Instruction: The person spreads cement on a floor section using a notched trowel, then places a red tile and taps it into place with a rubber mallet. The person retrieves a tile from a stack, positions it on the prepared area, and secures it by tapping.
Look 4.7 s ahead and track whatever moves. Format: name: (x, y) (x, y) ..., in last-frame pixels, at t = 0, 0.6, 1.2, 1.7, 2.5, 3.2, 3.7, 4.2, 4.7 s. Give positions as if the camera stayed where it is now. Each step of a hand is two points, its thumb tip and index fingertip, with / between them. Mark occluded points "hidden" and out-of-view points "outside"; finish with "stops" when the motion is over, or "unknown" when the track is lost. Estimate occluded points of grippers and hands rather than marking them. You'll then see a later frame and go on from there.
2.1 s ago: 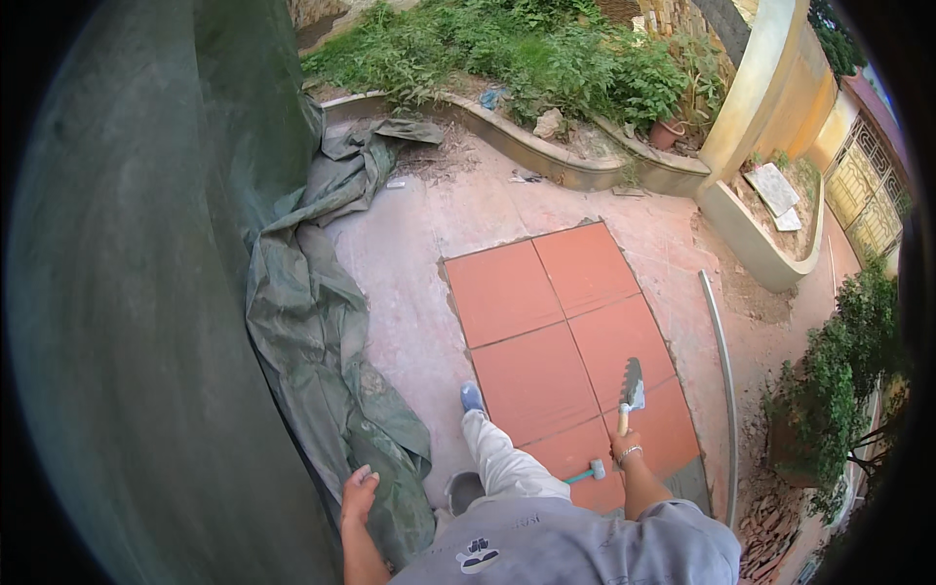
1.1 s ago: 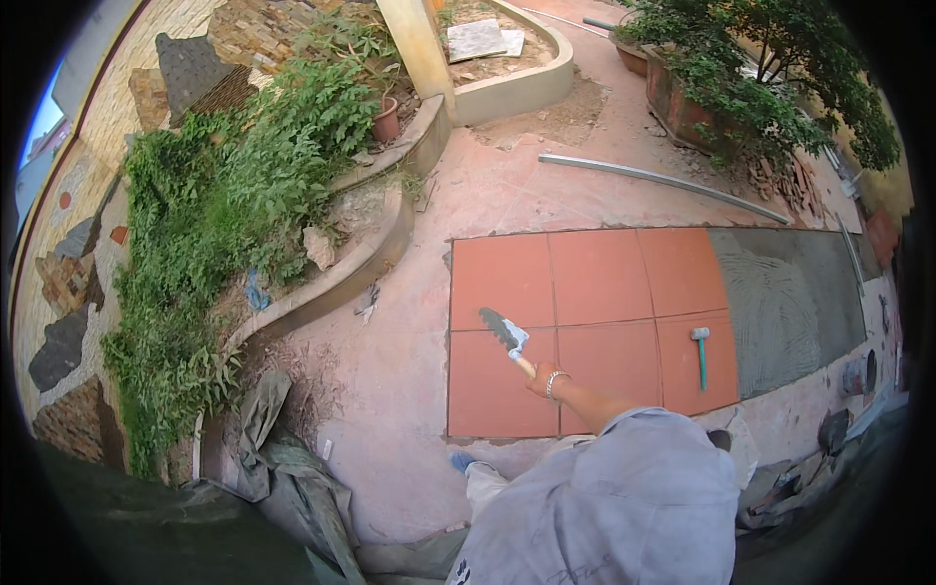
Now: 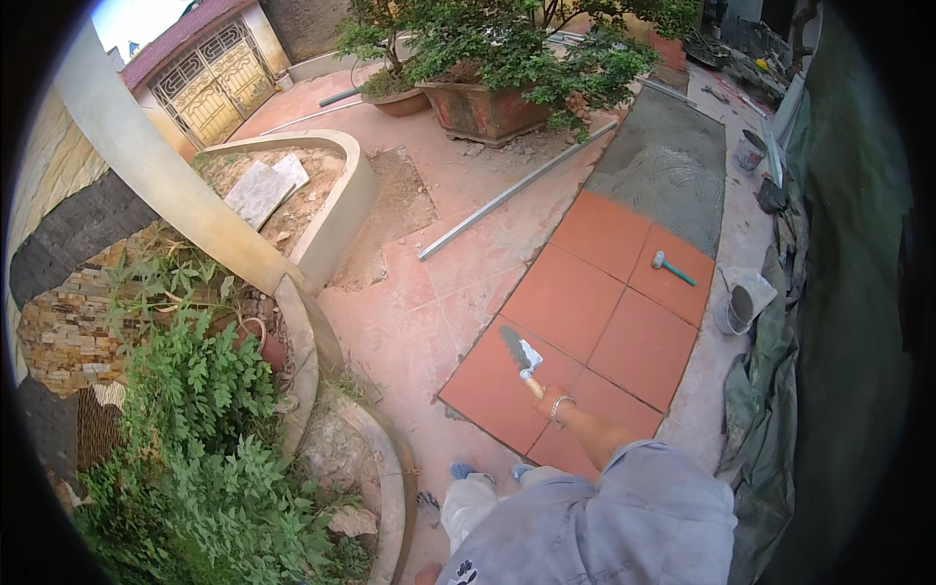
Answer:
notched trowel with wooden handle: (524, 360) (523, 310) (532, 223) (534, 168) (584, 171) (589, 193) (587, 195) (627, 200) (645, 213)
long aluminium straightedge: (515, 189) (515, 189) (515, 189) (515, 189) (515, 189) (515, 189) (515, 189) (515, 189) (573, 148)
left hand: (439, 554)/(436, 551) (335, 396)/(334, 395) (375, 263)/(372, 269) (433, 174)/(431, 179) (514, 162)/(514, 162) (510, 174)/(509, 167) (514, 168)/(513, 165) (555, 150)/(556, 148) (569, 155)/(572, 145)
right hand: (536, 405)/(545, 399) (512, 356)/(523, 360) (517, 249)/(524, 257) (523, 181)/(531, 188) (582, 179)/(583, 183) (577, 192)/(581, 197) (580, 198)/(584, 205) (615, 205)/(618, 212) (628, 214)/(630, 219)

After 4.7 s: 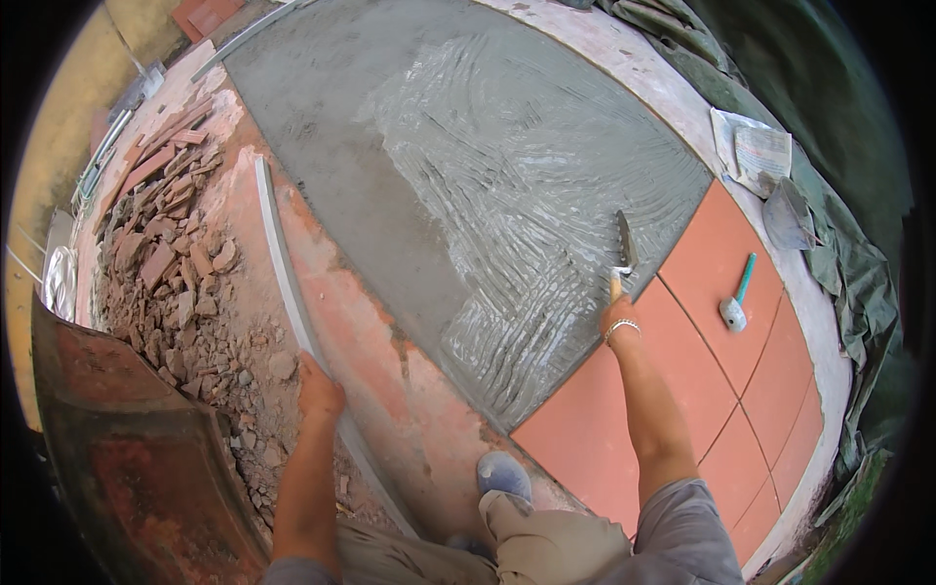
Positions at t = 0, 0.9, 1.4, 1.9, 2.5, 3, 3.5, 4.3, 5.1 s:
notched trowel with wooden handle: (623, 259) (619, 229) (569, 213) (451, 245) (527, 161) (384, 222) (517, 141) (388, 201) (477, 325)
long aluminium straightedge: (304, 348) (251, 354) (245, 336) stops
left hand: (336, 384)/(299, 352) (284, 404)/(252, 374) (366, 378)/(335, 345) stops
right hand: (609, 307)/(620, 306) (601, 278)/(613, 275) (560, 263)/(574, 253) (482, 298)/(491, 275) (522, 206)/(536, 199) (417, 266)/(424, 242) (509, 180)/(521, 175) (436, 234)/(435, 218) (545, 336)/(530, 320)

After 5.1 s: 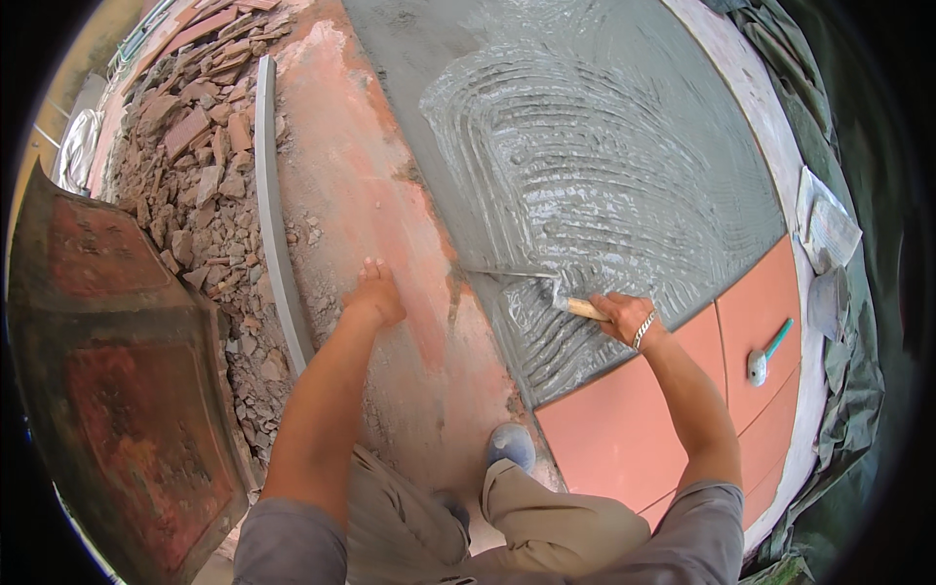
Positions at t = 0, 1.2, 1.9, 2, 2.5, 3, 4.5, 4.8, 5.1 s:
notched trowel with wooden handle: (538, 287) (536, 365) (697, 289) (713, 283) (615, 261) (546, 177) (555, 308) (616, 309) (626, 263)
right hand: (602, 322)/(594, 301) (557, 430)/(560, 410) (681, 344)/(689, 341) (682, 338)/(690, 335) (574, 321)/(603, 300) (525, 253)/(548, 223) (612, 366)/(601, 337) (635, 385)/(643, 358) (630, 342)/(641, 336)

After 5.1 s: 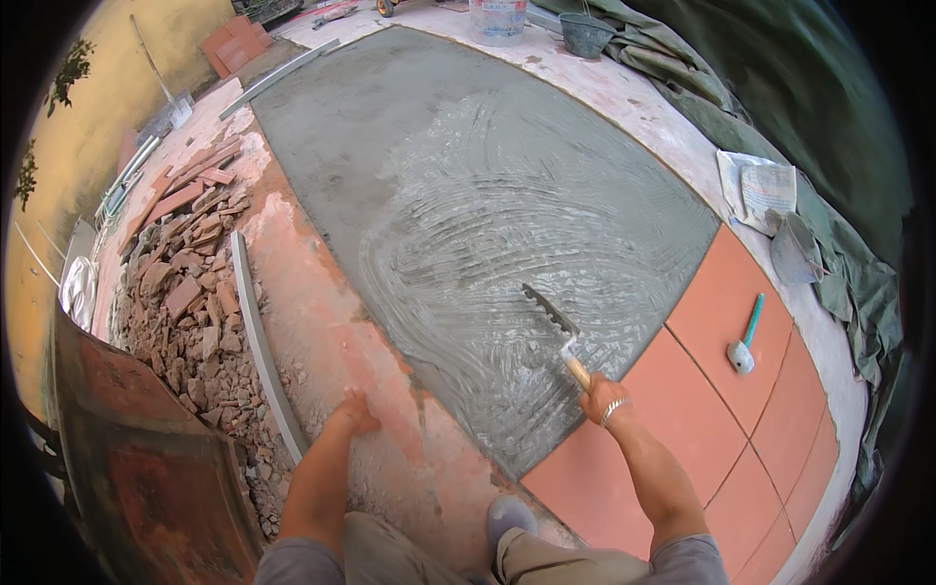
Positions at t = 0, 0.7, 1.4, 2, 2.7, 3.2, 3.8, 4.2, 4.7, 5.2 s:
notched trowel with wooden handle: (560, 331) (578, 333) (597, 352) (532, 317) (559, 332) (412, 448) (417, 463) (414, 463) (406, 460) (448, 484)
left hand: (377, 423)/(354, 388) (375, 424)/(350, 384) (375, 424)/(350, 384) (379, 424)/(356, 389) (382, 422)/(358, 387) (359, 416)/(344, 391) (428, 500)/(416, 507) (443, 493)/(436, 496) (425, 495)/(420, 496) (476, 530)/(468, 514)
right hand: (586, 394)/(596, 385) (577, 405)/(590, 399) (579, 408)/(591, 406) (552, 379)/(566, 372) (547, 414)/(560, 406) (437, 506)/(448, 497) (485, 501)/(492, 492) (525, 496)/(527, 490) (576, 538)/(575, 535) unknown

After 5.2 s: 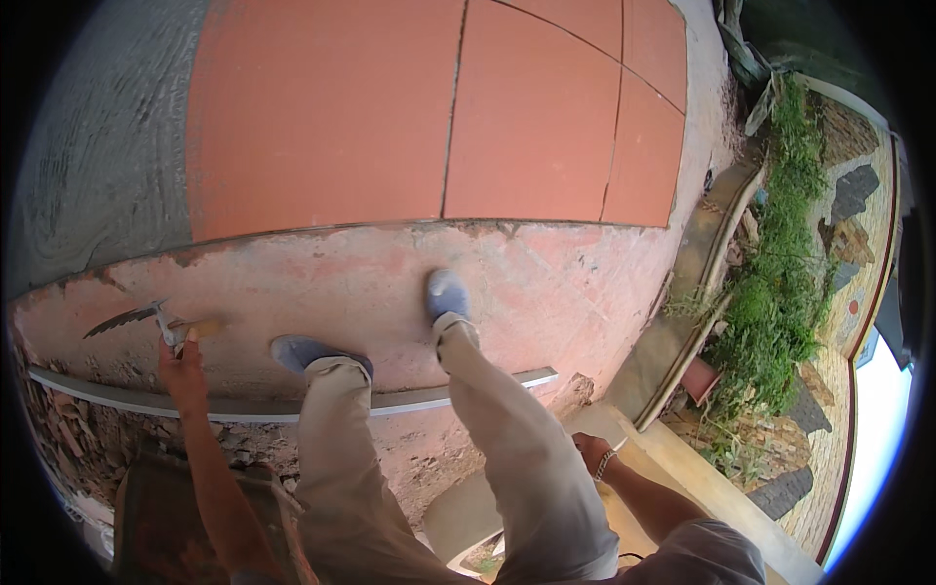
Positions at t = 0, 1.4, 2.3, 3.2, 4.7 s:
notched trowel with wooden handle: (151, 317) (734, 265) (793, 140) (790, 14) hidden
left hand: (189, 330)/(181, 321) (747, 326)/(741, 300) (806, 182)/(798, 174) (805, 44)/(797, 45) unknown
right hand: (565, 452)/(569, 449) (741, 384)/(737, 384) (802, 181)/(802, 183) (790, 2)/(790, 4) unknown

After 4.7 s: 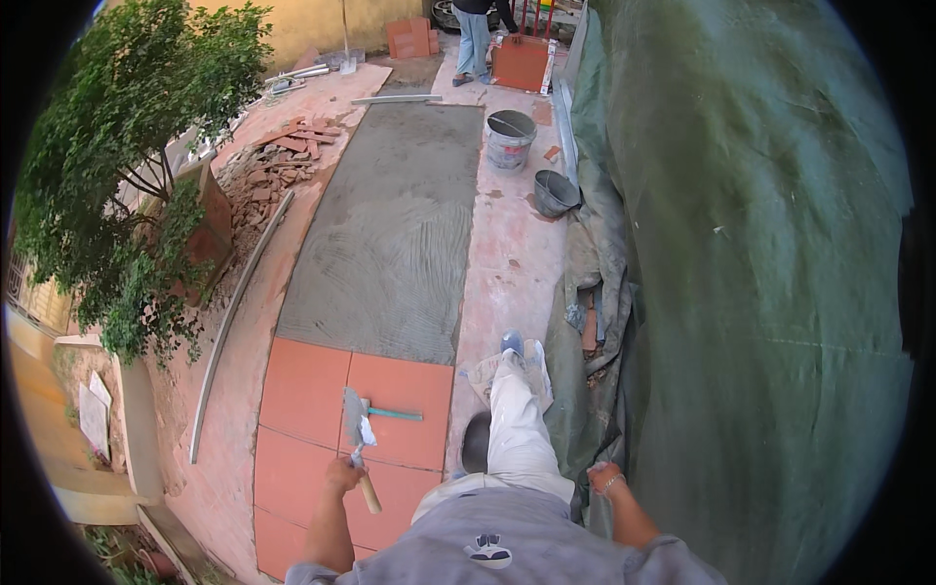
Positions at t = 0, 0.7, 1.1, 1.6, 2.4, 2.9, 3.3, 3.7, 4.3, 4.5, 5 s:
notched trowel with wooden handle: (358, 437) (399, 256) (425, 193) (426, 181) (448, 198) (455, 191) (468, 188) (494, 150) (509, 153) (501, 169) (502, 172)
small dark bucket: (554, 193) (554, 193) (554, 193) (554, 186) (477, 158) (342, 28) (369, 30) (394, 33) (394, 33) (394, 33) hidden
left hand: (364, 468)/(357, 469) (409, 279)/(402, 285) (425, 201)/(417, 204) (432, 179)/(419, 187) (468, 194)/(459, 208) (477, 185)/(476, 198) (489, 184)/(488, 190) (510, 146)/(509, 149) (529, 142)/(529, 152) (529, 159)/(528, 168) (517, 164)/(517, 170)
right hand: (588, 470)/(586, 475) (582, 255)/(583, 262) (566, 214)/(569, 223) (558, 175)/(569, 186) (479, 136)/(471, 145) (419, 56)/(419, 56) (496, 125)/(509, 124) (505, 116)/(511, 126) (507, 101)/(513, 110) (503, 93)/(509, 101) (509, 98)/(512, 100)

